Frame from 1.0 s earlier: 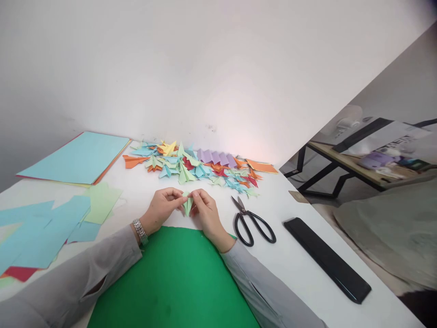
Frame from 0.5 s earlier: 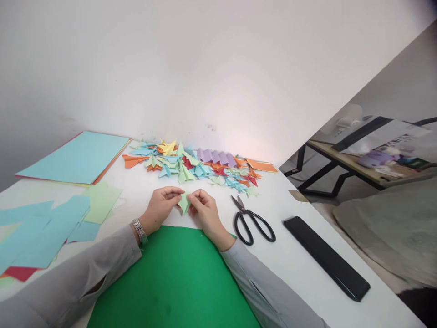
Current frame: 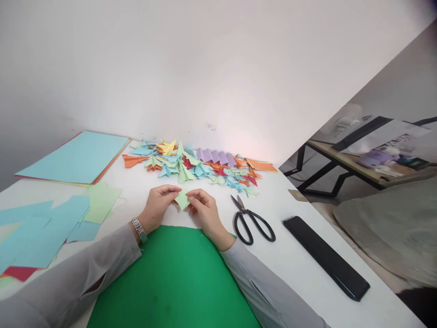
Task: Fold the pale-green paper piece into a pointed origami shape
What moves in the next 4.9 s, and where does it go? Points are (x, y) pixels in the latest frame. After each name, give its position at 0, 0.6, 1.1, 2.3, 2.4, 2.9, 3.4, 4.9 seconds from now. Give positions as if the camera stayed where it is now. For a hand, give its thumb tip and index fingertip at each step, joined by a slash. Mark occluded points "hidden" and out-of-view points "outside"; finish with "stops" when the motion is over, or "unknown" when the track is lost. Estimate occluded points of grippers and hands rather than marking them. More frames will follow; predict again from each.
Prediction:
left hand: (182, 193)/(181, 190) (185, 198)/(186, 192) (187, 205)/(188, 192) (188, 206)/(188, 191) (188, 206)/(188, 191) (184, 202)/(186, 191) (184, 191)/(184, 187) (185, 194)/(184, 195)
right hand: (188, 197)/(187, 196) (193, 193)/(191, 192) (191, 195)/(189, 192) (190, 195)/(189, 192) (190, 195)/(189, 191) (189, 193)/(186, 187) (185, 196)/(184, 187) (187, 197)/(187, 197)

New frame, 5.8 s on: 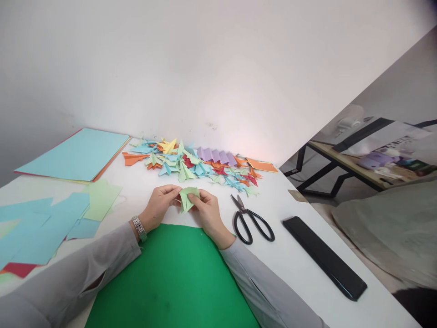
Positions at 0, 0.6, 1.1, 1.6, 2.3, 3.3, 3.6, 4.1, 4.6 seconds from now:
pale-green folded paper: (187, 198) (188, 200) (188, 201) (192, 199) (189, 196) (187, 202) (188, 203) (186, 206) (186, 209)
left hand: (185, 189)/(185, 193) (186, 189)/(187, 194) (189, 191)/(186, 194) (189, 189)/(191, 190) (188, 193)/(186, 192) (187, 195)/(186, 193) (187, 197)/(187, 195) (185, 196)/(190, 198) (187, 199)/(195, 197)
right hand: (188, 194)/(187, 197) (186, 195)/(187, 195) (186, 196)/(187, 198) (189, 193)/(188, 194) (187, 196)/(186, 195) (186, 197)/(187, 194) (187, 198)/(186, 195) (184, 200)/(183, 200) (184, 202)/(181, 198)

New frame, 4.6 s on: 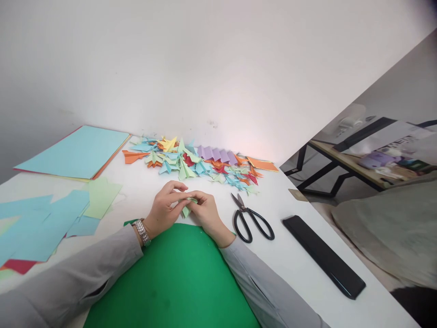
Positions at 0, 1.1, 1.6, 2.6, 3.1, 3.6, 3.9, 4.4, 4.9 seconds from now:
pale-green folded paper: (186, 208) (186, 205) (188, 208) (187, 201) (187, 201) (188, 200) (187, 193) (184, 194) (183, 196)
left hand: (187, 198)/(195, 195) (193, 202)/(195, 194) (188, 198)/(194, 199) (185, 195)/(185, 190) (185, 192)/(184, 193) (190, 195)/(184, 194) (186, 190)/(181, 192) stops
right hand: (184, 200)/(181, 197) (185, 200)/(183, 196) (184, 200)/(183, 198) (187, 195)/(186, 192) (187, 196)/(186, 192) (190, 194)/(185, 193) (194, 189)/(188, 189) (192, 192)/(187, 190) (186, 194)/(185, 192)

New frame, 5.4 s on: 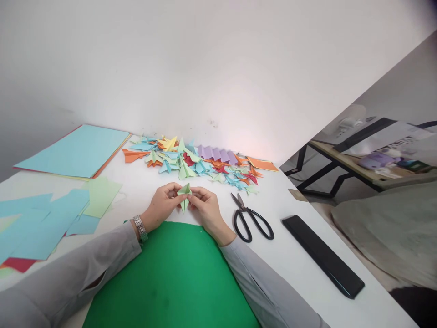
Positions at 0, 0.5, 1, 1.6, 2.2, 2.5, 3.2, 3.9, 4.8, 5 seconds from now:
pale-green folded paper: (184, 196) (187, 205) (188, 205) (188, 205) (188, 203) (188, 202) (188, 203) (187, 203) (185, 203) (184, 202)
left hand: (191, 196)/(186, 194) (184, 198)/(191, 196) (186, 195)/(190, 195) (184, 195)/(190, 196) (183, 191)/(187, 193) (183, 193)/(187, 190) (181, 191)/(187, 192) (186, 191)/(186, 189) (188, 194)/(188, 192) (186, 190)/(188, 193)

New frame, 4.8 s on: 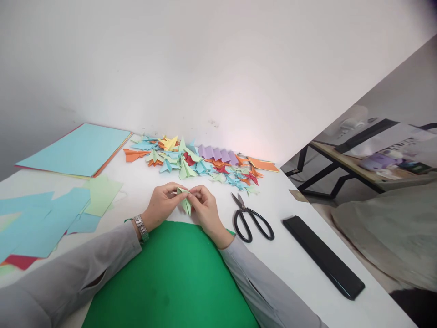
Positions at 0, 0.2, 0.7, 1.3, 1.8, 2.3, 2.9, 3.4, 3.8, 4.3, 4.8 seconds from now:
pale-green folded paper: (185, 202) (184, 202) (187, 204) (184, 204) (183, 205) (182, 206) (181, 206) (181, 207) (189, 192) stops
right hand: (187, 194)/(190, 195) (187, 195)/(190, 194) (189, 194)/(191, 195) (187, 195)/(190, 196) (188, 196)/(189, 196) (184, 194)/(185, 197) (183, 194)/(185, 197) (183, 194)/(183, 197) (194, 192)/(191, 192) (195, 193)/(192, 192) (198, 192)/(193, 191)

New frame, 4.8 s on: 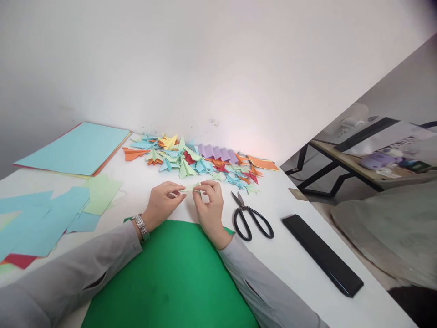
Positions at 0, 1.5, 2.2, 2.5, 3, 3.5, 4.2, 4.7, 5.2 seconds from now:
pale-green folded paper: (188, 190) (182, 200) (180, 207) (179, 209) (177, 208) (179, 206) (180, 205) (179, 210) (183, 192)
left hand: (186, 194)/(187, 188) (186, 187)/(188, 186) (188, 192)/(186, 194) (186, 188)/(185, 195) (179, 178)/(181, 193) (181, 181)/(184, 191) (185, 185)/(186, 192) (186, 190)/(185, 195) (185, 189)/(182, 180)
right hand: (197, 191)/(193, 190) (185, 197)/(188, 199) (181, 194)/(181, 199) (180, 195)/(180, 200) (178, 197)/(177, 202) (181, 195)/(179, 200) (181, 194)/(181, 200) (180, 195)/(179, 202) (186, 191)/(187, 188)

